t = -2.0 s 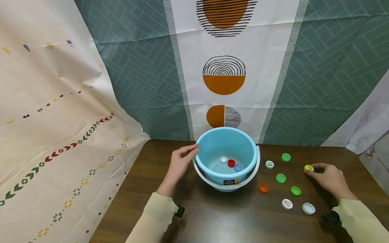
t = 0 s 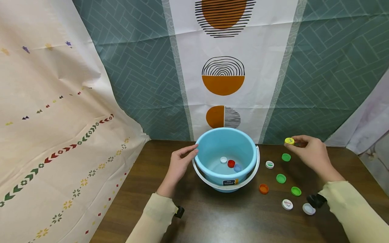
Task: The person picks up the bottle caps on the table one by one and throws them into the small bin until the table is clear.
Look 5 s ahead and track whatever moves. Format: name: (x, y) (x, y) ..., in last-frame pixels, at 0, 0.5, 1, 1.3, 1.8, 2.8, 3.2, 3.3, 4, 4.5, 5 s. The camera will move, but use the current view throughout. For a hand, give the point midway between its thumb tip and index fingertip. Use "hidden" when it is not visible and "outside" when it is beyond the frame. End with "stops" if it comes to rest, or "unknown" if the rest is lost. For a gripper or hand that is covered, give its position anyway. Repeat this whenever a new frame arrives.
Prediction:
yellow bottle cap: (289, 141) (280, 135) (271, 133) (265, 132) (253, 133) (228, 131) (219, 134) (218, 135) (219, 165) stops
right hand: (288, 142) (278, 136) (269, 134) (263, 133) (251, 134) (225, 133) (217, 135) (216, 136) (217, 134) (233, 128) (264, 126)

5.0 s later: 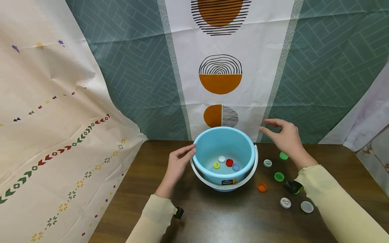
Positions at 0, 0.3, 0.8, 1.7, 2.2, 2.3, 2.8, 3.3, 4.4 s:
green bottle cap: (284, 156) (284, 156) (284, 156) (284, 156) (284, 155) (284, 155) (283, 157) (284, 157) (286, 144)
right hand: (262, 124) (276, 129) (284, 141) (281, 153) (281, 155) (281, 155) (280, 158) (282, 159) (284, 146)

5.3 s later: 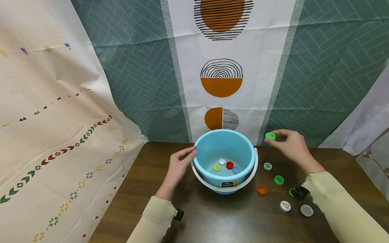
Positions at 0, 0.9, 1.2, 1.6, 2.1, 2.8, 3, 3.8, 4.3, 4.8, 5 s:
green bottle cap: (270, 136) (251, 131) (242, 132) (230, 137) (221, 142) (218, 151) (222, 173) hidden hidden hidden hidden
right hand: (268, 137) (248, 132) (238, 134) (227, 138) (217, 143) (215, 148) (216, 146) (245, 138) (289, 147) (308, 181) (307, 192)

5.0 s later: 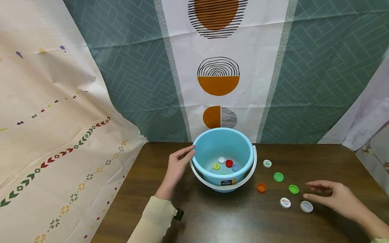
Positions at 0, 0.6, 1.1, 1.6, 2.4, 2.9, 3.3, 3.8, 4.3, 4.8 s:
plain white bottle cap: (306, 207) (306, 207) (306, 204) (309, 193) (286, 160) (274, 144) (265, 137) (252, 133) (236, 135) (224, 140)
right hand: (306, 189) (300, 204) (302, 207) (305, 195) (284, 163) (271, 147) (261, 138) (249, 133) (233, 135) (221, 141)

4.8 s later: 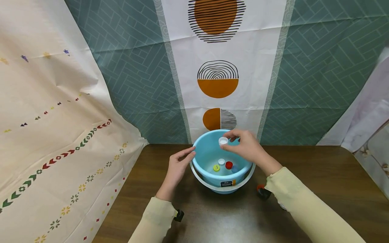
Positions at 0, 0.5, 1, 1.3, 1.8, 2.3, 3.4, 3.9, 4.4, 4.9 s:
plain white bottle cap: (223, 141) (220, 144) (219, 146) (211, 165) stops
right hand: (221, 142) (217, 145) (216, 146) (216, 145) (230, 139) (266, 141) (288, 181) (289, 191) (289, 193) (289, 189)

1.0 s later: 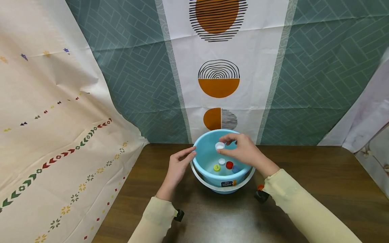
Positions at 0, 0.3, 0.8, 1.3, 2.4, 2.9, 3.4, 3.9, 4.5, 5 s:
plain white bottle cap: (220, 146) (211, 165) stops
lime green bottle cap: (294, 191) (294, 191) (294, 191) (294, 191) (294, 191) (294, 191) (292, 190) (293, 187) (294, 169) (282, 154)
right hand: (217, 146) (217, 145) (231, 140) (267, 142) (288, 182) (290, 192) (290, 193) (290, 190) (291, 170) (279, 156)

